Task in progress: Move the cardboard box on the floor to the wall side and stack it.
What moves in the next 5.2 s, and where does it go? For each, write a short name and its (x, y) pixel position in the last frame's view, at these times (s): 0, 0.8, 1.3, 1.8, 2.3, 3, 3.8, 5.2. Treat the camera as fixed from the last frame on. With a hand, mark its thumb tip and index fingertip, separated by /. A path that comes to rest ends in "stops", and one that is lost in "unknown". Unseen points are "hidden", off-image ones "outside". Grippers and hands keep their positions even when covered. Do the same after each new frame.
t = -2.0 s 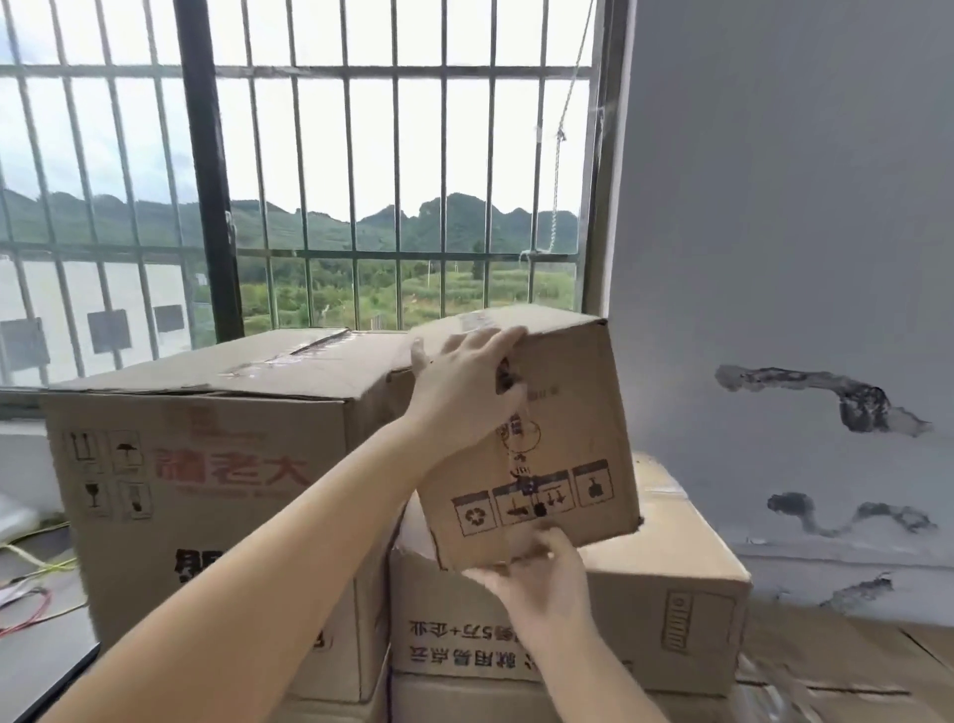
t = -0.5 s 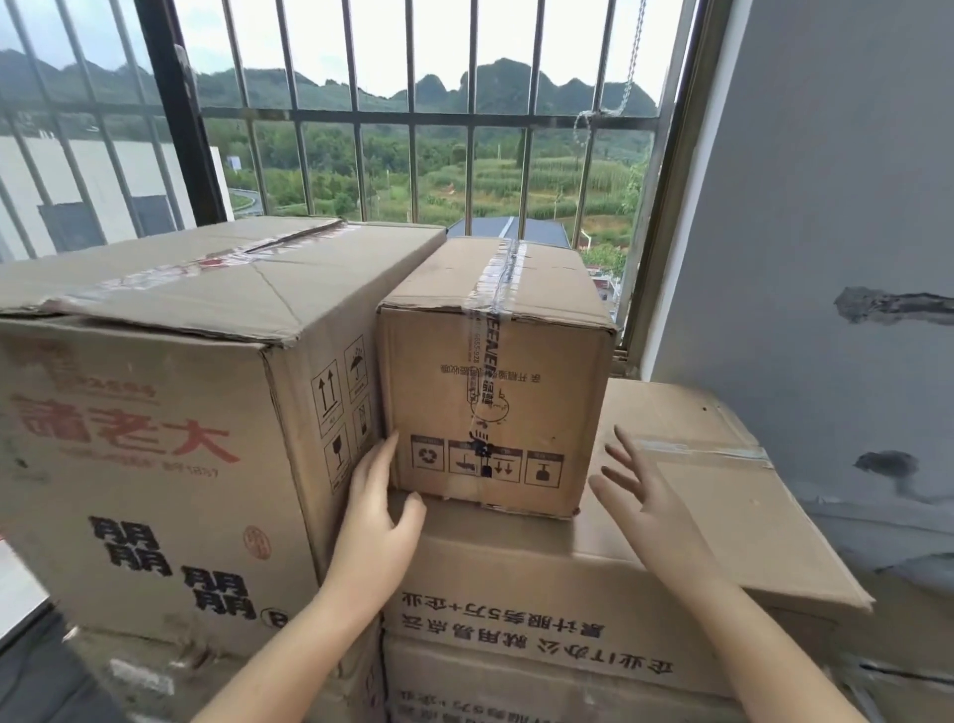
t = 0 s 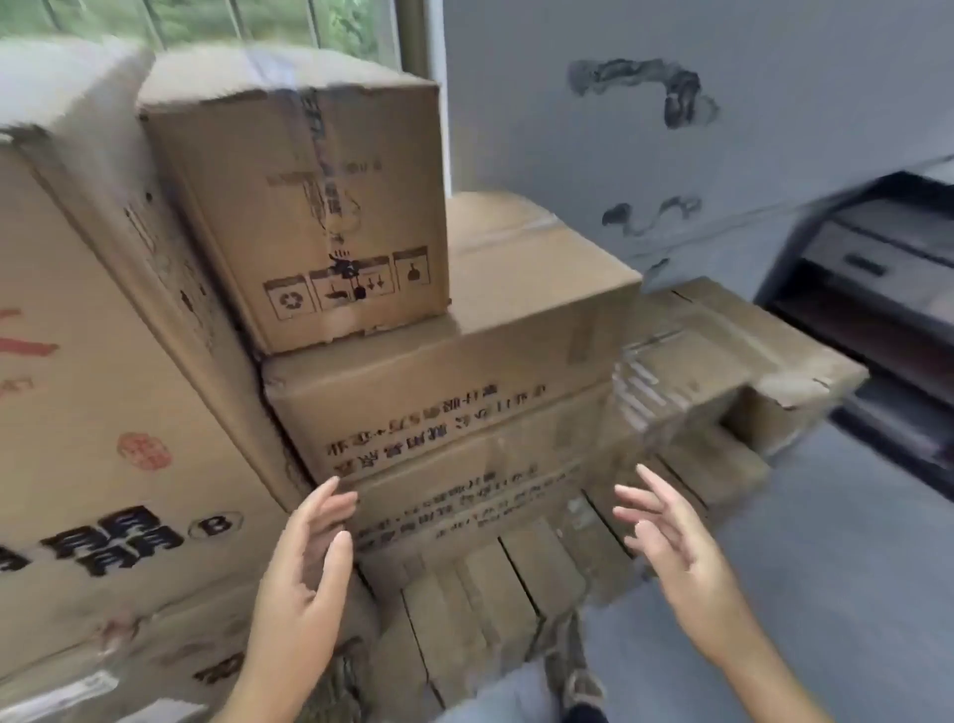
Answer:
left hand: (348, 538)/(352, 484) outside unknown

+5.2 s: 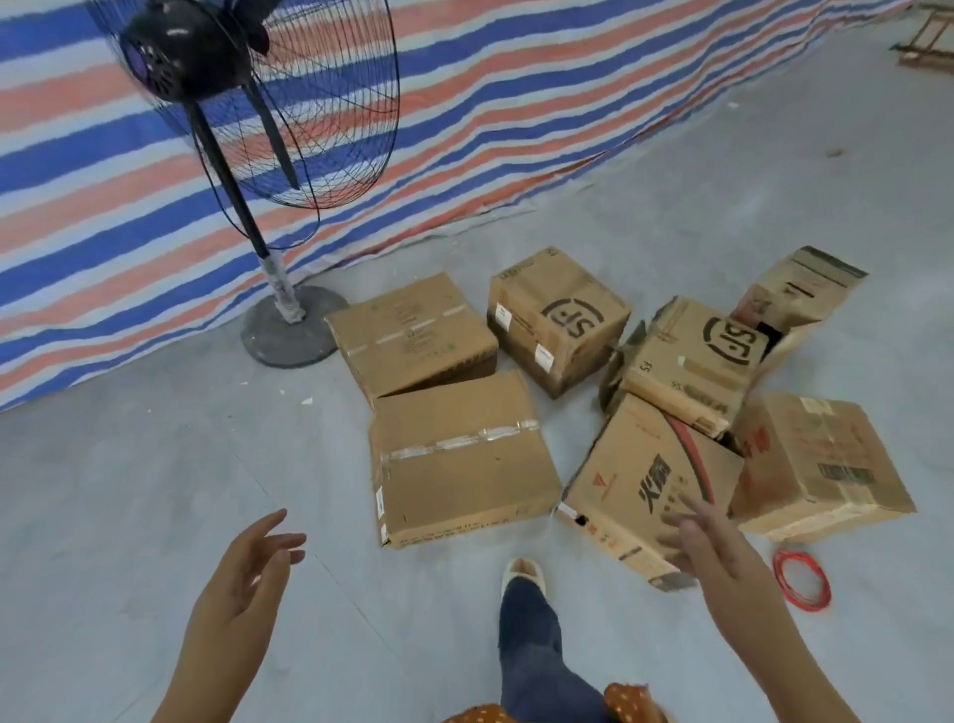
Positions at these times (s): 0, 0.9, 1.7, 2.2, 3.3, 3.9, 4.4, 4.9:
wide plain-topped taped cardboard box: (462, 455) (458, 449) (462, 467) (433, 389) (460, 539) outside outside hidden
left hand: (280, 562)/(294, 521) (395, 480)/(378, 483) (353, 474)/(361, 482) (274, 424)/(280, 429) outside unknown
right hand: (683, 521)/(669, 499) (537, 450)/(545, 443) (558, 418)/(561, 431) (571, 339)/(573, 355) (507, 335)/(531, 338) outside outside unknown

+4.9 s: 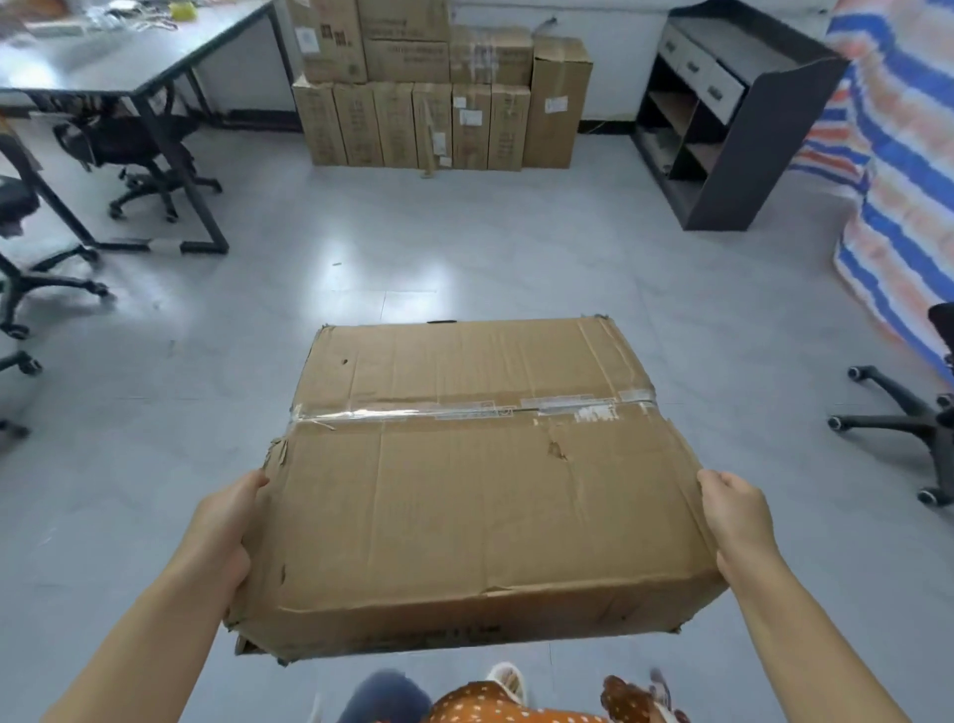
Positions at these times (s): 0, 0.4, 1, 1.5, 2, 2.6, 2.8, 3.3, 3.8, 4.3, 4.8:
wide plain-topped taped cardboard box: (477, 480) (474, 376) (482, 256) (493, 187) (483, 134) (504, 96) (503, 84) (476, 61) (495, 29) (525, 28) (501, 12)
left hand: (270, 477)/(279, 489) (319, 331)/(321, 341) (362, 194)/(362, 209) (401, 139)/(405, 145) (407, 79)/(408, 82) (443, 49)/(442, 50) (445, 44)/(444, 45) (423, 16)/(425, 14) outside outside outside
right hand: (703, 481)/(721, 497) (645, 343)/(657, 341) (604, 214)/(609, 207) (600, 129)/(603, 122) (567, 86)/(570, 77) (576, 46)/(578, 40) (570, 32)/(572, 27) (535, 17)/(535, 12) outside outside outside

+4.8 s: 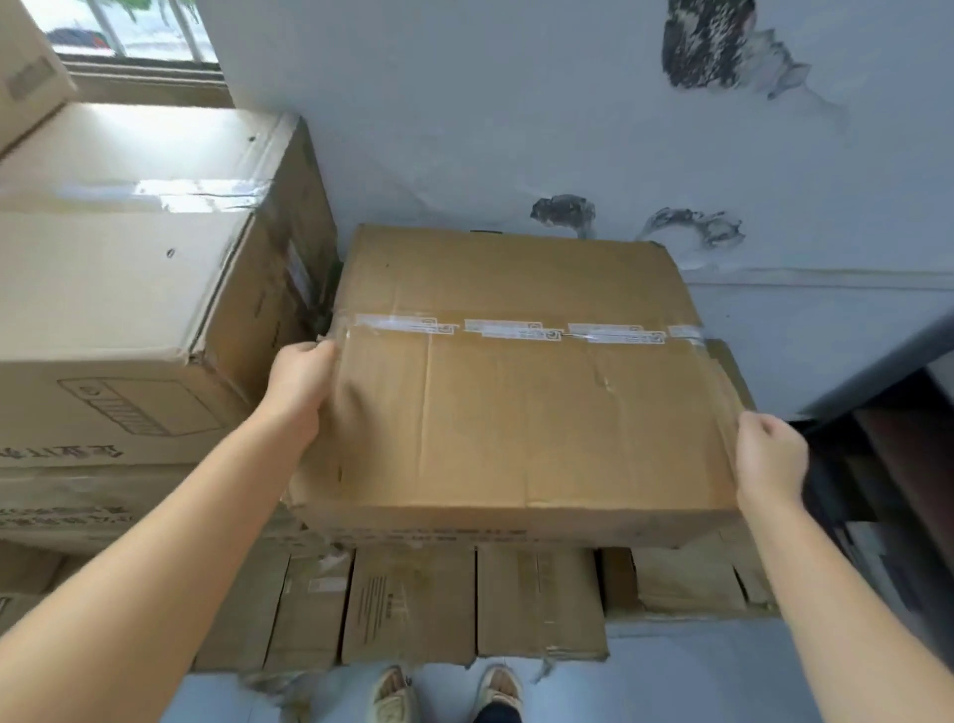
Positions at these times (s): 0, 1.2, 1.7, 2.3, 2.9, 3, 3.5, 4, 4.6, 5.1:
wide plain-topped taped cardboard box: (514, 385) (490, 385) (486, 397) (486, 397) hidden hidden hidden hidden hidden hidden
left hand: (332, 347)/(340, 363) (379, 482)/(370, 421) (324, 543)/(353, 494) outside unknown
right hand: (745, 426)/(741, 442) (662, 452)/(682, 445) outside/(749, 714) outside unknown

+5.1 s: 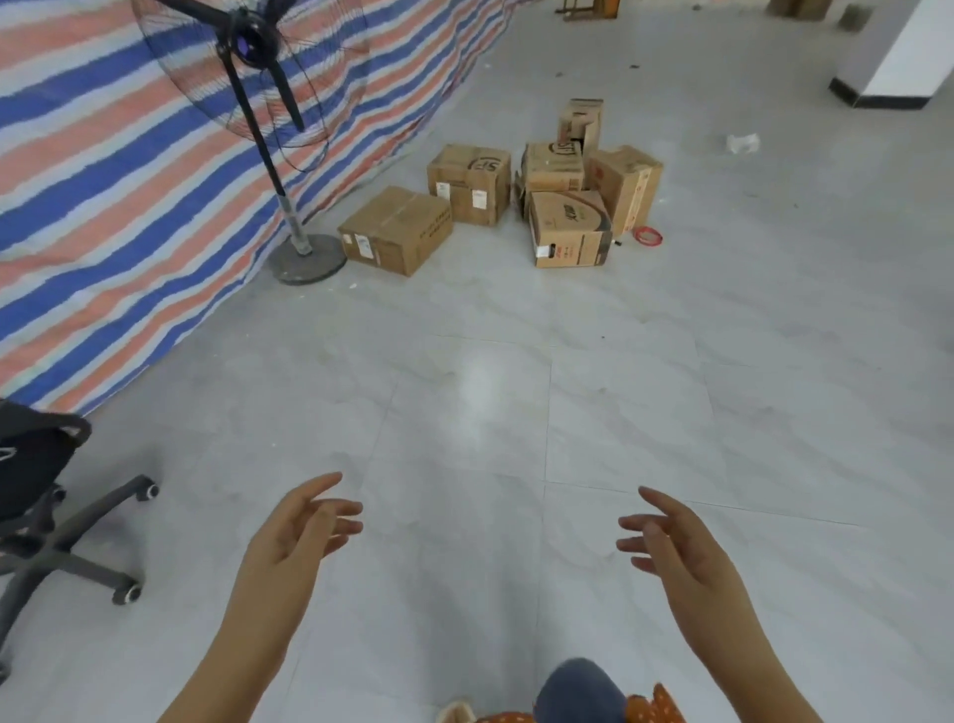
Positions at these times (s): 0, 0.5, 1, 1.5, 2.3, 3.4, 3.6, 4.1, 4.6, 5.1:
cardboard box with green marks and printed text: (396, 230) (396, 230) (396, 230) (396, 230) (396, 230) (396, 230) (393, 228) (398, 227) (404, 180) (387, 138)
left hand: (323, 506)/(346, 476) (457, 286)/(471, 269) (404, 205)/(414, 191) (393, 131)/(400, 120) (364, 89)/(367, 86) (393, 190)/(393, 191) (390, 226)/(385, 235) (376, 225)/(381, 233) (370, 171)/(375, 169) (361, 124)/(370, 125)
right hand: (646, 528)/(631, 497) (641, 284)/(632, 267) (565, 195)/(556, 183) (518, 141)/(511, 135) (459, 79)/(453, 71) (432, 171)/(433, 173) (434, 191)/(435, 193) (434, 187)/(439, 190) (448, 140)/(454, 144) (433, 86)/(436, 93)

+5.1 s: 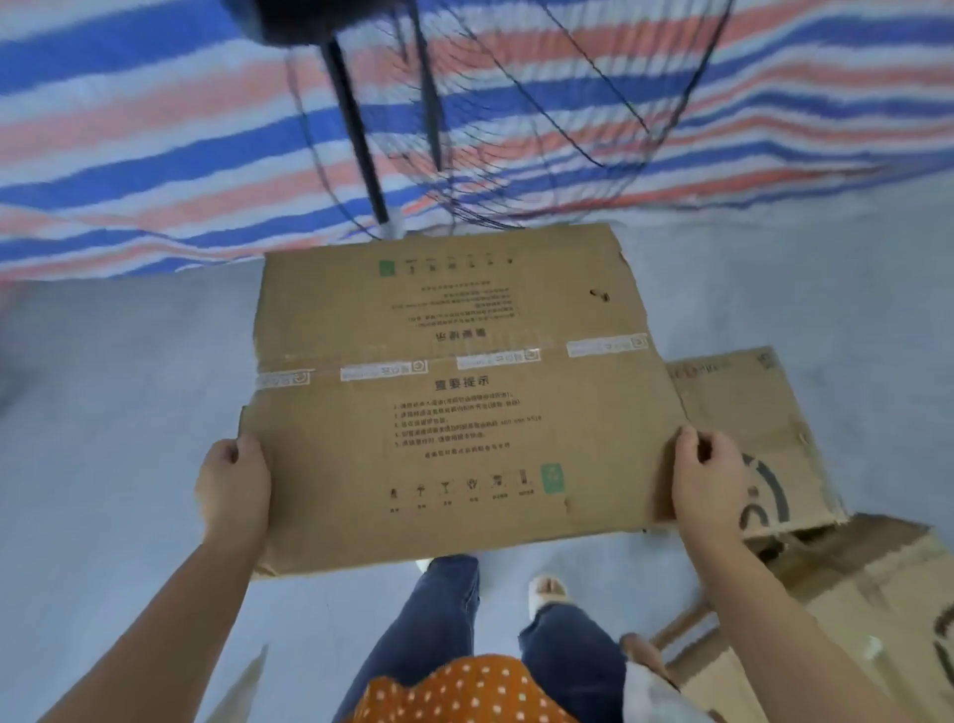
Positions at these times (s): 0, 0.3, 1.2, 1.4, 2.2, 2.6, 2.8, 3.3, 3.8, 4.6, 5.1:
cardboard box with green marks and printed text: (455, 395) (397, 495) outside outside outside outside outside outside hidden hidden hidden
left hand: (240, 443)/(254, 469) outside outside unknown
right hand: (689, 428)/(679, 444) (634, 443)/(623, 451) outside outside outside outside outside unknown

